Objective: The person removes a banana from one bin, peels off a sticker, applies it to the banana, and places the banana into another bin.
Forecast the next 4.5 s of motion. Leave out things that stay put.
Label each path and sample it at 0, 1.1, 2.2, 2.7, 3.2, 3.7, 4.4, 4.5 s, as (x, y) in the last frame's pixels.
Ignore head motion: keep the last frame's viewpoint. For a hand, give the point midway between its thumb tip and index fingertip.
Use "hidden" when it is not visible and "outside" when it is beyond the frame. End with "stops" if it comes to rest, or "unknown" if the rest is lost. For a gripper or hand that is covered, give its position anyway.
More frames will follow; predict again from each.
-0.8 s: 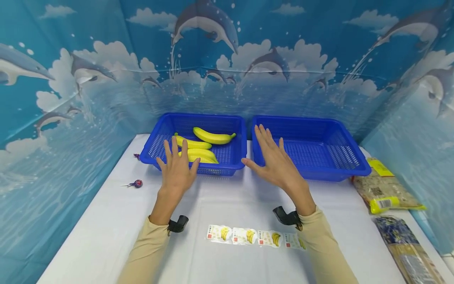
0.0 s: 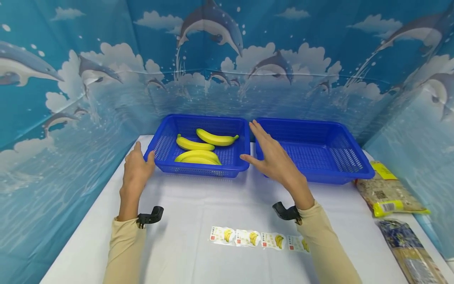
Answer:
left hand: (151, 146) (152, 155) stops
right hand: (252, 140) (230, 125) (223, 131) (224, 135) (223, 138) (225, 140) (223, 134) (223, 133)

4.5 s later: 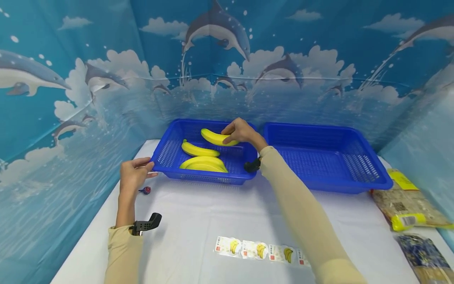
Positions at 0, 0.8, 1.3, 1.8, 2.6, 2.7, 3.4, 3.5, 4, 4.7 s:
yellow banana with green tip: (221, 140) (222, 145) (228, 152) (234, 165) (244, 192) (247, 194) (256, 206) (256, 206) (258, 210) (260, 211)
right hand: (229, 138) (234, 144) (241, 152) (249, 165) (260, 191) (263, 195) (272, 206) (272, 207) (274, 211) (275, 212)

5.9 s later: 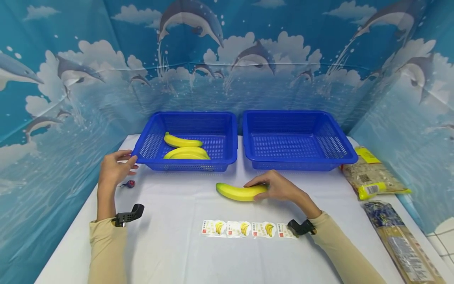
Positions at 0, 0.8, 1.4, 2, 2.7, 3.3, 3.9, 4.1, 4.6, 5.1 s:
white banana label sticker: (288, 230) (288, 230) (288, 230) (288, 230) (288, 230) (288, 230) (287, 229) (286, 227) (286, 217) (281, 223)
left hand: (141, 153) (140, 151) (161, 137) (226, 164) (273, 221) (270, 227) (265, 226) (267, 229) (268, 230) (261, 230)
right hand: (256, 194) (256, 193) (257, 192) (258, 190) (261, 187) (263, 186) (263, 186) (263, 186) (264, 185) (263, 183)

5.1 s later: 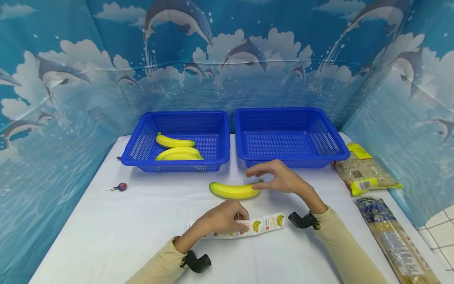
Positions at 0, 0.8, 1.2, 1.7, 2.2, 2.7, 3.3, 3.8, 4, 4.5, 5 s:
strip of banana stickers: (240, 228) (232, 226) (231, 222) (227, 219) (227, 212) stops
white banana label sticker: (275, 222) (264, 215) (261, 210) (253, 207) (258, 202) stops
left hand: (254, 230) (249, 224) (249, 218) (247, 211) (251, 201) stops
right hand: (255, 182) (258, 194) (257, 199) (256, 202) (255, 198) (255, 199) (255, 199) (255, 199) stops

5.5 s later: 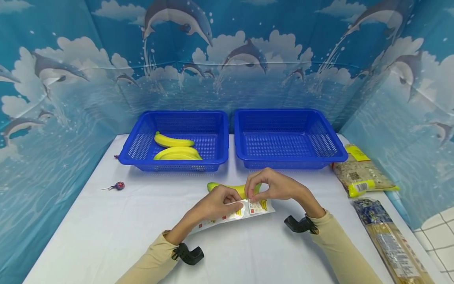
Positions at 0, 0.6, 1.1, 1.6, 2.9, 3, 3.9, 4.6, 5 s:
white banana label sticker: (259, 206) (256, 205) (255, 201) (248, 198) (237, 186) (237, 187) (237, 189) stops
left hand: (249, 207) (251, 216) (251, 219) (246, 202) (235, 190) (235, 190) (232, 190) (233, 192) (237, 191)
right hand: (257, 201) (256, 200) (252, 197) (247, 192) (249, 182) (249, 182) (248, 184) (247, 186) (248, 190)

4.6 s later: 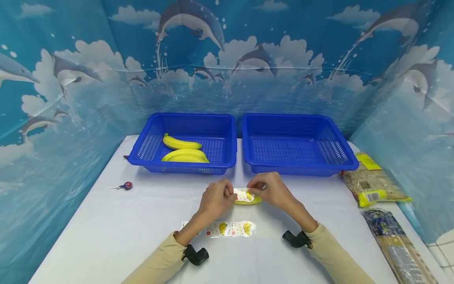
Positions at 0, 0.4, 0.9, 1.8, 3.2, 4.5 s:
yellow banana with green tip: (242, 198) (242, 198) (242, 198) (241, 197) (270, 186) (268, 134)
white banana label sticker: (244, 195) (244, 196) (244, 197) (245, 197) (281, 183) (277, 133)
left hand: (240, 196) (244, 195) (245, 196) (242, 196) (256, 169) (255, 166)
right hand: (254, 190) (255, 194) (255, 198) (254, 199) (290, 185) (285, 134)

